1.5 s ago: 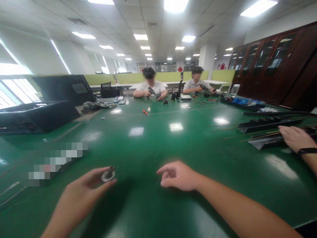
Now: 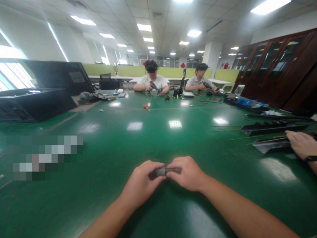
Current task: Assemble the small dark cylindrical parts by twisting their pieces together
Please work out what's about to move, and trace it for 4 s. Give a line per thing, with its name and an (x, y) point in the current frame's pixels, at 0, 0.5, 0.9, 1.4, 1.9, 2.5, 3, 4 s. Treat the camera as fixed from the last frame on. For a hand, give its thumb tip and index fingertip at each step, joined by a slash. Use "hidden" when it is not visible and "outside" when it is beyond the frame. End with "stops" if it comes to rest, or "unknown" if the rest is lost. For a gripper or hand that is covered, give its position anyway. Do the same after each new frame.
dark cylindrical part with silver collar: (158, 173) (157, 172) (156, 172) (155, 171) (153, 170) (152, 169) (150, 167) (140, 155)
dark brown cylindrical piece: (174, 171) (174, 170) (174, 170) (174, 169) (175, 168) (175, 165) (177, 163) (180, 162)
left hand: (163, 176)/(164, 168) (162, 176)/(163, 167) (161, 175)/(163, 168) (160, 175)/(161, 167) (159, 173)/(160, 165) (156, 172)/(157, 164) (155, 171)/(156, 162) (145, 159)/(141, 151)
right hand: (168, 173)/(166, 173) (168, 173)/(166, 172) (168, 173)/(164, 172) (168, 172)/(165, 170) (168, 172)/(166, 169) (169, 169)/(168, 167) (171, 167)/(170, 165) (170, 164)/(170, 164)

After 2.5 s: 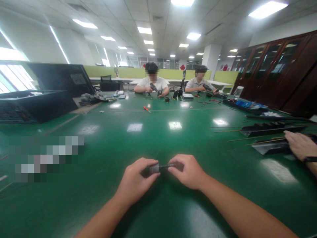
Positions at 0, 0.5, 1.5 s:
dark cylindrical part with silver collar: (153, 169) (151, 168) (141, 156)
left hand: (157, 173)/(158, 164) (156, 171)/(157, 163) (146, 159)/(142, 152)

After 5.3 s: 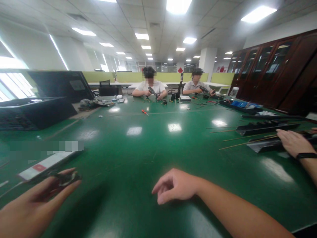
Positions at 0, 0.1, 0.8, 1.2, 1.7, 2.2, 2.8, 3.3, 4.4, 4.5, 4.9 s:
right hand: (158, 208)/(152, 196) (158, 204)/(153, 193) (165, 181)/(159, 167) (161, 185)/(159, 174) (161, 182)/(159, 179) (160, 183)/(158, 181) (160, 183)/(158, 181) (160, 182)/(158, 180) (161, 180)/(159, 178) stops

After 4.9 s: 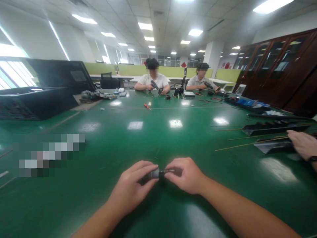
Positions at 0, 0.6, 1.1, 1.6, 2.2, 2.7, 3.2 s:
dark cylindrical part with silver collar: (154, 175) (152, 173) (151, 172) (151, 171) stops
dark brown cylindrical piece: (173, 171) (174, 170) (175, 169) (176, 168) (177, 167) stops
right hand: (166, 176)/(164, 174) (168, 174)/(166, 173) (168, 173)/(167, 172) (169, 172)/(168, 171) (170, 171)/(169, 170) stops

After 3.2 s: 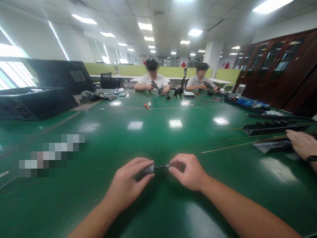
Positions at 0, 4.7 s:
dark cylindrical part with silver collar: (149, 169) (105, 152)
left hand: (152, 174)/(155, 165) (124, 159)/(117, 146)
right hand: (170, 170)/(170, 169) (163, 178)/(160, 171)

